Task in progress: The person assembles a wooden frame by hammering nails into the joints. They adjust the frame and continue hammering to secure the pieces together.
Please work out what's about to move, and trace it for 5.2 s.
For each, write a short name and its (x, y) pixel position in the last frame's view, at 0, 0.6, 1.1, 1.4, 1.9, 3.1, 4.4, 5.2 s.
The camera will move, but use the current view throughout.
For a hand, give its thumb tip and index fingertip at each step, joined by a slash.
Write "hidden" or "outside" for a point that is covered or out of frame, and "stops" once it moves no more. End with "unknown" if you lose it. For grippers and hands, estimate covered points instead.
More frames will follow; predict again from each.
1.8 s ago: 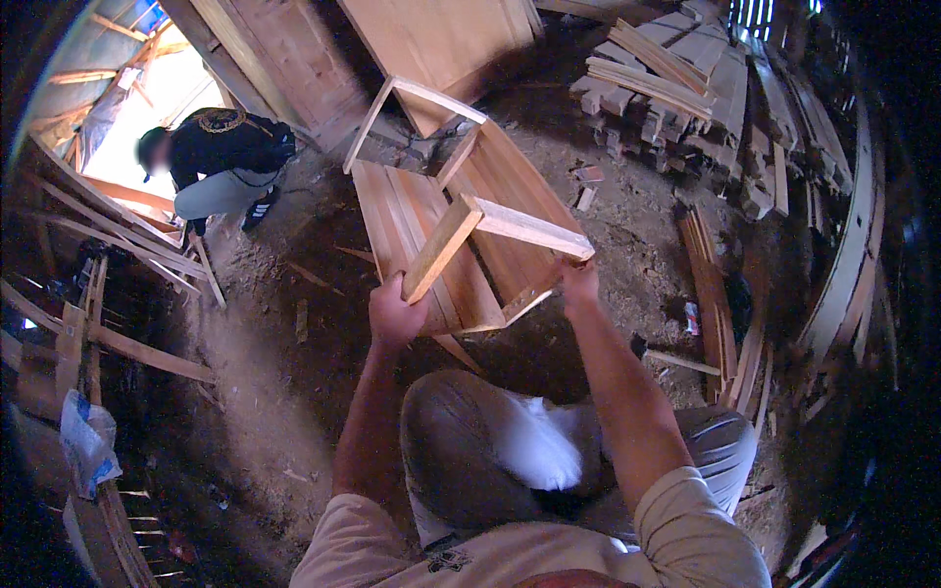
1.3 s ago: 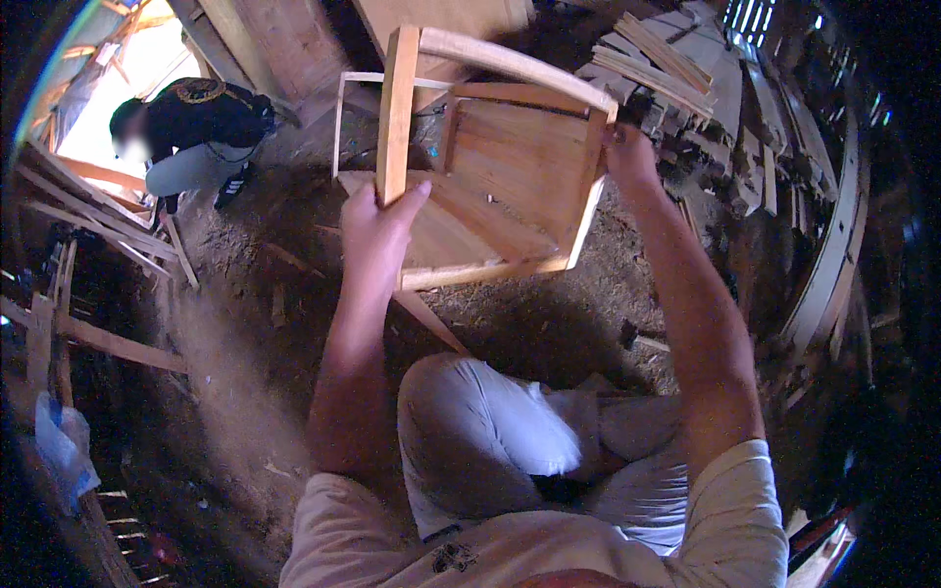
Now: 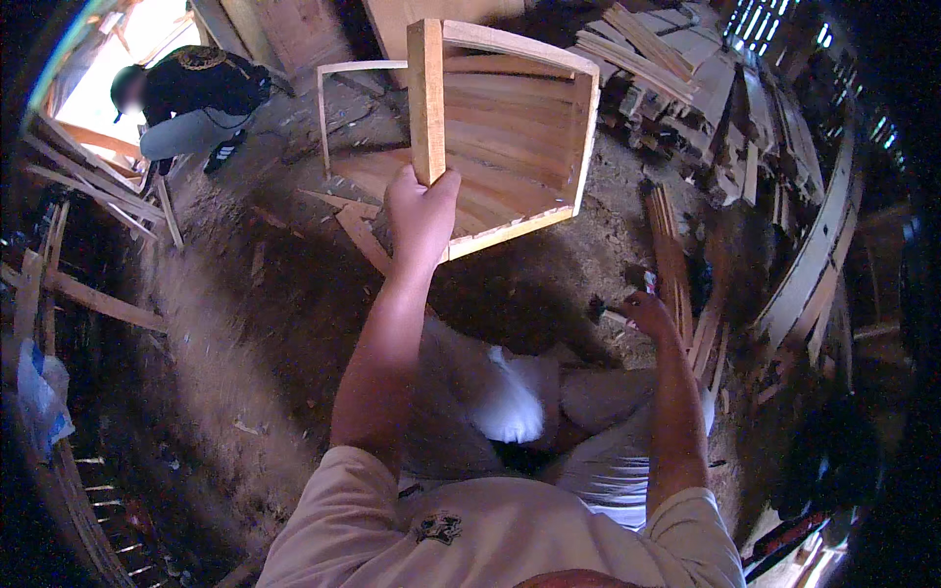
wooden chair frame: (470, 144) (459, 142) (426, 137) (425, 141) (448, 149) (437, 177) (452, 167) (447, 175)
hammer with wooden handle: (615, 312) (608, 314) (593, 305) (573, 301) (586, 311) (582, 312) (595, 319) (604, 329)
left hand: (448, 176)/(443, 182) (451, 190)/(443, 196) (493, 210)/(479, 211) (531, 209)/(512, 215) (556, 233)/(537, 235) (548, 297)/(531, 277) (501, 274)/(493, 268) (270, 168)/(270, 175)
right hand: (624, 306)/(626, 305) (605, 325)/(615, 318) (589, 313)/(603, 310) (569, 310)/(582, 308) (582, 317)/(597, 315) (606, 318)/(615, 314) (615, 337)/(620, 337) (585, 317)/(594, 296)

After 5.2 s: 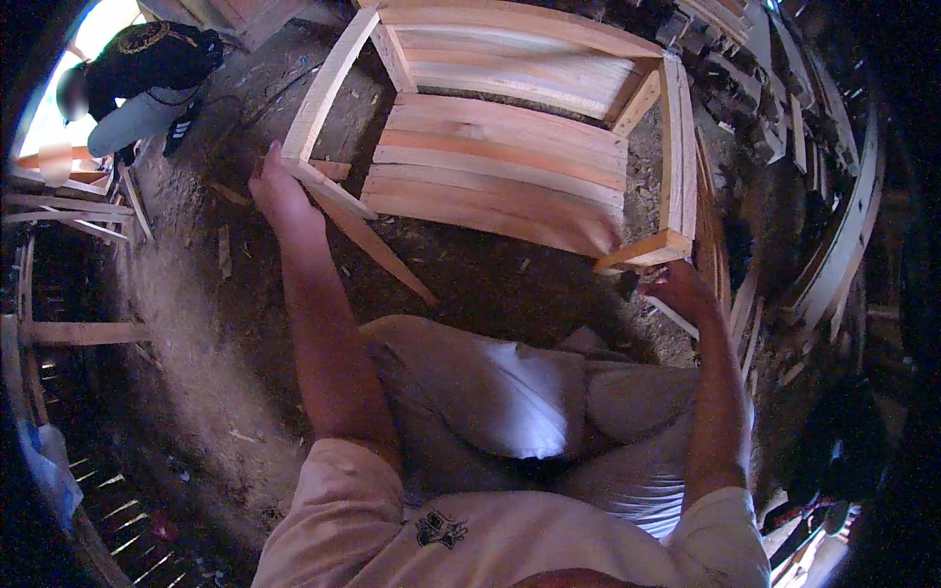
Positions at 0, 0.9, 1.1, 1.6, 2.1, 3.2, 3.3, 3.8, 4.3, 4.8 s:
wooden chair frame: (497, 135) (519, 155) (518, 154) (514, 148) (506, 150) (505, 149) (505, 149) (512, 152) (515, 160) (518, 170)
left hand: (275, 141)/(274, 149) (230, 140)/(264, 141) (240, 129)/(265, 125) (251, 116)/(280, 132) (272, 124)/(291, 126) (272, 114)/(306, 130) (272, 114)/(306, 130) (242, 127)/(284, 127) (218, 147)/(282, 133) (311, 145)/(327, 177)
right hand: (643, 290)/(649, 267) (698, 236)/(694, 231) (706, 218)/(699, 213) (689, 235)/(708, 204) (695, 223)/(703, 213) (691, 226)/(692, 224) (691, 226)/(692, 222) (677, 233)/(689, 220) (667, 254)/(682, 246) (641, 292)/(653, 277)

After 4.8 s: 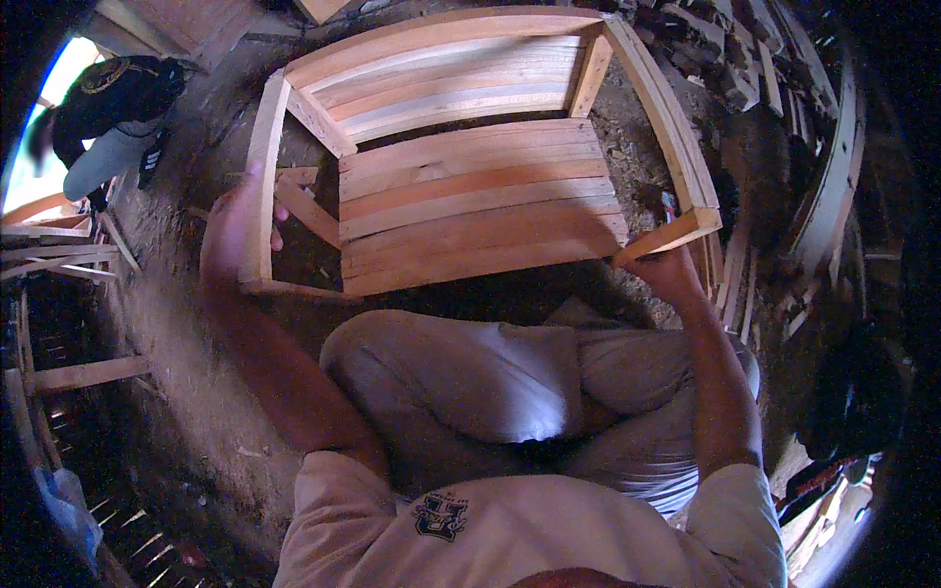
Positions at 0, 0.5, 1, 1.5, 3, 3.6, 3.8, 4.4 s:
wooden chair frame: (470, 154) (484, 153) (485, 159) (490, 148) (475, 134) (479, 133) (444, 145) (460, 141)
left hand: (257, 165)/(280, 192) (286, 189)/(279, 203) (297, 199)/(292, 205) (285, 193)/(282, 198) (261, 175)/(262, 185) (262, 197)/(266, 199) (273, 190)/(272, 195) (268, 209)/(319, 175)
right hand: (620, 263)/(632, 247) (628, 252)/(641, 239) (621, 244)/(638, 231) (612, 240)/(613, 219) (576, 233)/(579, 217) (569, 240)/(568, 224) (588, 241)/(587, 216) (625, 247)/(627, 223)

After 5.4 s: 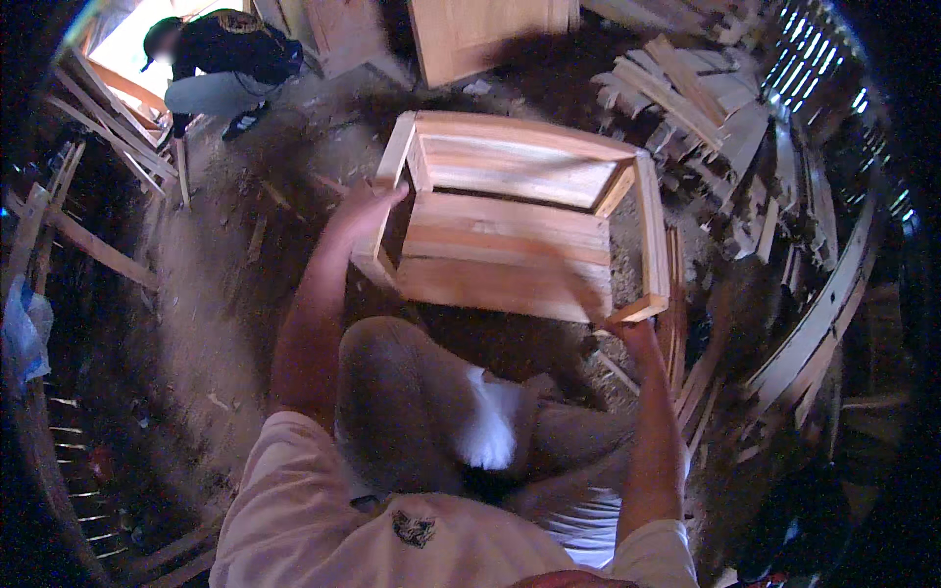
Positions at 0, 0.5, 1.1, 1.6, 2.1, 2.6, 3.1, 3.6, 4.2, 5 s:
wooden chair frame: (512, 218) (530, 219) stops
left hand: (408, 185)/(384, 180) (402, 204)/(385, 203) (404, 194)/(387, 201) stops

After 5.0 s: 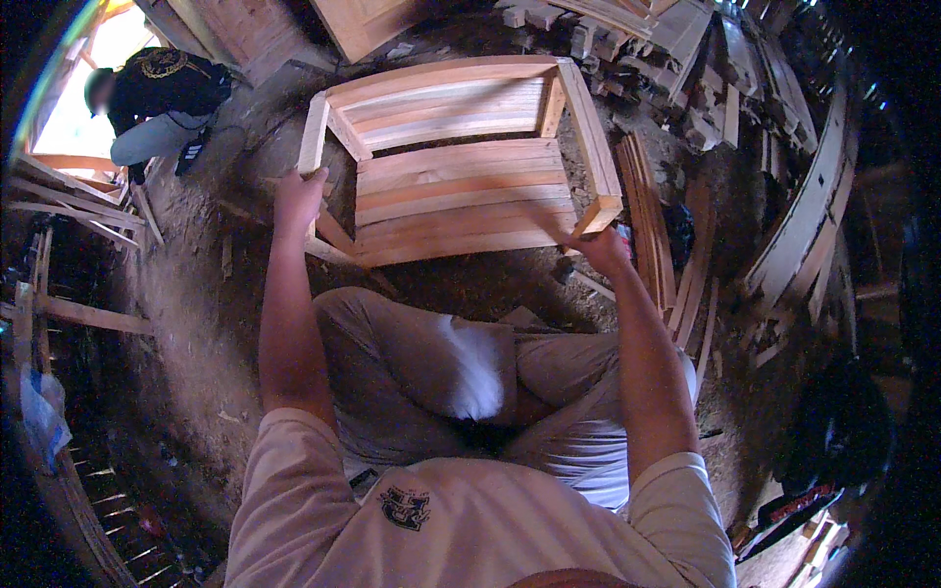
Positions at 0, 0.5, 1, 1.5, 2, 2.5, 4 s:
wooden chair frame: (460, 159) (460, 159) (459, 157) (455, 159) (481, 157) (471, 168) (458, 164)
right hand: (563, 246)/(584, 233) (565, 246)/(585, 229) (570, 249)/(580, 232) (566, 247)/(576, 229) (575, 263)/(579, 240) (695, 312)/(696, 297) (665, 303)/(679, 279)

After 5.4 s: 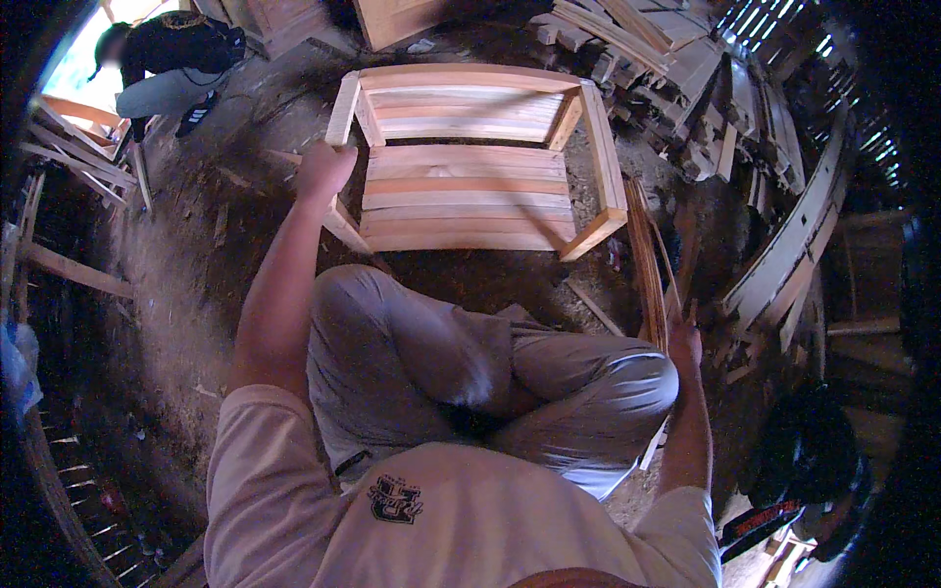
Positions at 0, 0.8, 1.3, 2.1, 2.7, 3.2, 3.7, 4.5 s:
wooden chair frame: (470, 159) (455, 167) (455, 170) (454, 177) (454, 162) (452, 173) stops
thin wooden slat: (665, 268) (548, 134) (476, 279) (447, 262) (517, 271) (496, 125) (423, 94) (452, 89)
left hand: (342, 154)/(329, 160) (324, 135)/(323, 158) (320, 128)/(324, 150) (311, 132)/(313, 154) (304, 131)/(323, 149) (312, 87)/(329, 103) (336, 102)/(342, 106) (328, 96)/(331, 96)
right hand: (663, 323)/(669, 319) (664, 244)/(673, 243) (554, 286)/(553, 278) (517, 271)/(518, 270) (617, 312)/(626, 300) (622, 195)/(626, 182) (529, 100)/(531, 89) (630, 151)/(630, 148)

